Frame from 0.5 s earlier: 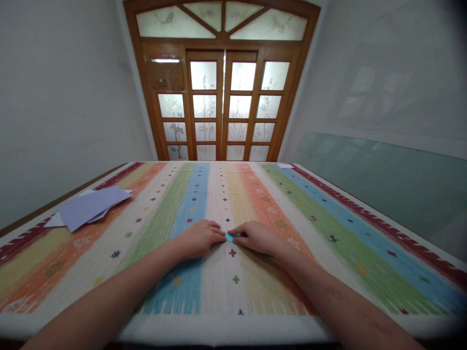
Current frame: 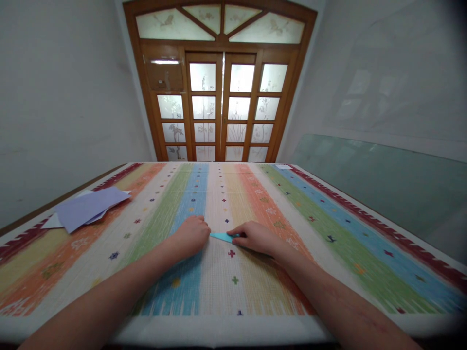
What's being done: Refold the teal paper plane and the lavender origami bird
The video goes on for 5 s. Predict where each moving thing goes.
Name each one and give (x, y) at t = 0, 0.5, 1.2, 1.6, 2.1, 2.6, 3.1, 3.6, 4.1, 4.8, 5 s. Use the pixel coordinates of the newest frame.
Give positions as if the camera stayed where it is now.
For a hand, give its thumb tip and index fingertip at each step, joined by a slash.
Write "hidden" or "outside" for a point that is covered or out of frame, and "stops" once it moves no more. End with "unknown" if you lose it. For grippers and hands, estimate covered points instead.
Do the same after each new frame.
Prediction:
teal paper plane: (227, 237) (228, 237) (229, 238) (230, 239) (231, 239) (239, 239) (249, 239) (253, 239) (254, 238) (243, 233) (241, 222)
left hand: (205, 235)/(204, 240) (220, 238)/(224, 238) (219, 241)/(224, 238) (223, 245)/(229, 246) (223, 245)/(230, 248) (222, 245)/(230, 248) (220, 245)/(229, 248) (219, 245)/(229, 248) (221, 245)/(229, 243) (210, 227)/(215, 227) (207, 221)/(212, 221)
right hand: (237, 242)/(227, 238) (235, 241)/(227, 238) (235, 243)/(229, 238) (235, 242)/(229, 242) (238, 244)/(228, 240) (252, 248)/(239, 237) (273, 250)/(253, 231) (286, 250)/(265, 226) unknown

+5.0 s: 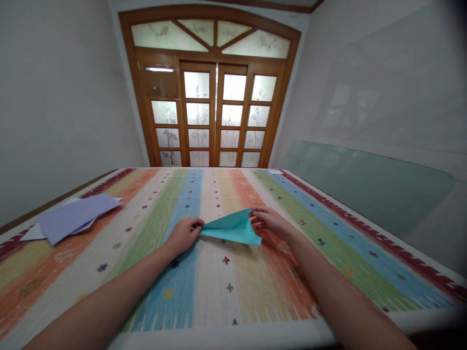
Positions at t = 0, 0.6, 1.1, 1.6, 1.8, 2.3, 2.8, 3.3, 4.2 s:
teal paper plane: (235, 227) (234, 228) (233, 230) (234, 232) (233, 233) (228, 237) stops
left hand: (201, 227)/(206, 228) (201, 228)/(207, 229) (200, 229)/(205, 228) (202, 234)/(204, 234) (203, 234)/(205, 234) (207, 239)/(210, 237) (211, 244)/(217, 241) (213, 244)/(221, 244) (213, 251)/(212, 253)
right hand: (252, 213)/(246, 213) (243, 219)/(242, 219) (245, 221)/(243, 222) (258, 205)/(251, 203) (245, 217)/(243, 206) (236, 227)/(237, 231) (232, 234)/(230, 235) (231, 233)/(228, 232) (235, 238)/(226, 227)

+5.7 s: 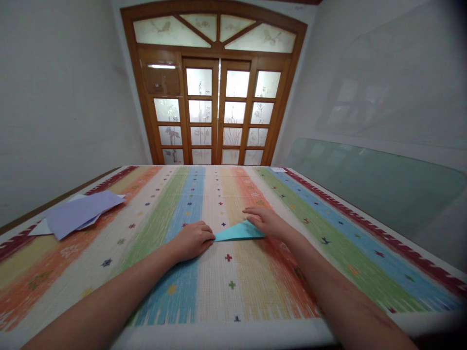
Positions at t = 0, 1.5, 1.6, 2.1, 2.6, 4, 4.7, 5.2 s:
teal paper plane: (240, 231) (234, 238) (234, 239) (243, 236) (243, 237) (243, 237) (229, 241) (232, 246)
left hand: (213, 243)/(215, 243) (216, 249)/(218, 249) (216, 248)/(218, 249) (216, 246)/(219, 247) (219, 249)/(219, 249) (217, 241)/(226, 239) (217, 243)/(226, 242) (219, 248)/(228, 246)
right hand: (250, 219)/(243, 213) (247, 237)/(243, 241) (246, 236)/(244, 240) (250, 227)/(256, 233) (249, 227)/(253, 231) (250, 223)/(252, 225) (232, 235)/(232, 235) (234, 238)/(235, 239)

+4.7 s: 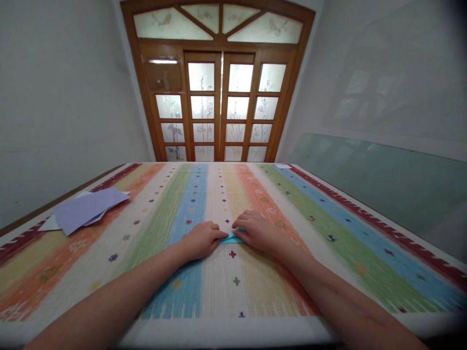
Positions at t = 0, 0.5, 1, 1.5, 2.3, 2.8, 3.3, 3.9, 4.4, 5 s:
teal paper plane: (233, 238) (236, 243) (237, 252) (238, 252) (237, 251) (236, 252) (233, 251) (233, 251) (231, 251) (229, 250)
left hand: (222, 240)/(230, 239) (224, 244)/(232, 243) (226, 255)/(235, 255) (227, 257)/(237, 258) (223, 264)/(229, 266) (223, 265)/(227, 264) (221, 257)/(228, 258) (224, 258)/(232, 262) (223, 257)/(229, 260) (223, 256)/(228, 259)
right hand: (236, 231)/(236, 232) (238, 235)/(239, 236) (239, 242)/(240, 243) (238, 240)/(239, 241) (237, 240)/(238, 240) (237, 241)/(239, 241) (232, 243)/(234, 243) (231, 242)/(236, 244) (232, 248)/(235, 250) (230, 243)/(227, 242)

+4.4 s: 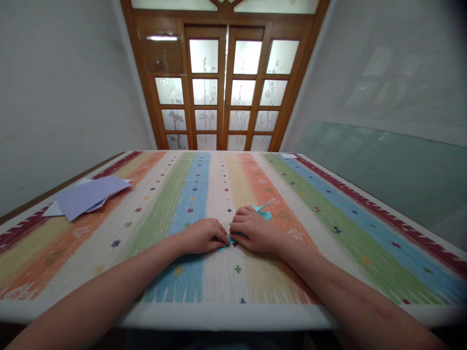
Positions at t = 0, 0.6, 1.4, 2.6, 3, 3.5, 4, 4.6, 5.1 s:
right hand: (234, 237)/(237, 239) (232, 232)/(229, 231) (230, 227)/(231, 229) stops

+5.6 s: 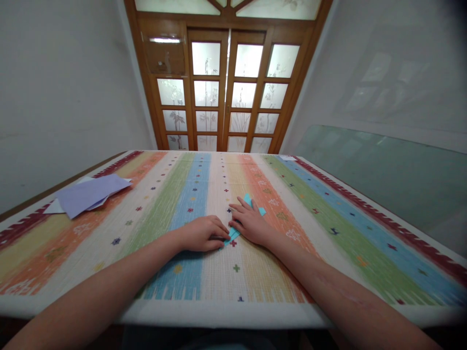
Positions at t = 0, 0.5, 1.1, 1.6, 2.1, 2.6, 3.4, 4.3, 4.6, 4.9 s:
teal paper plane: (234, 232) (236, 231) (236, 232) (238, 232) (239, 232) (240, 230) (248, 220) (249, 214) (247, 219) (249, 219)
left hand: (223, 247)/(235, 245) (226, 246)/(233, 244) (226, 241)/(233, 240) (229, 241)/(237, 239) stops
right hand: (232, 223)/(231, 223) (235, 225)/(237, 224) (236, 226)/(241, 227) (237, 226)/(241, 227) (237, 225)/(241, 226) (237, 223)/(240, 222) (258, 203)/(258, 192) (242, 234)/(244, 237) (253, 220)/(260, 226) (262, 212)/(268, 220)

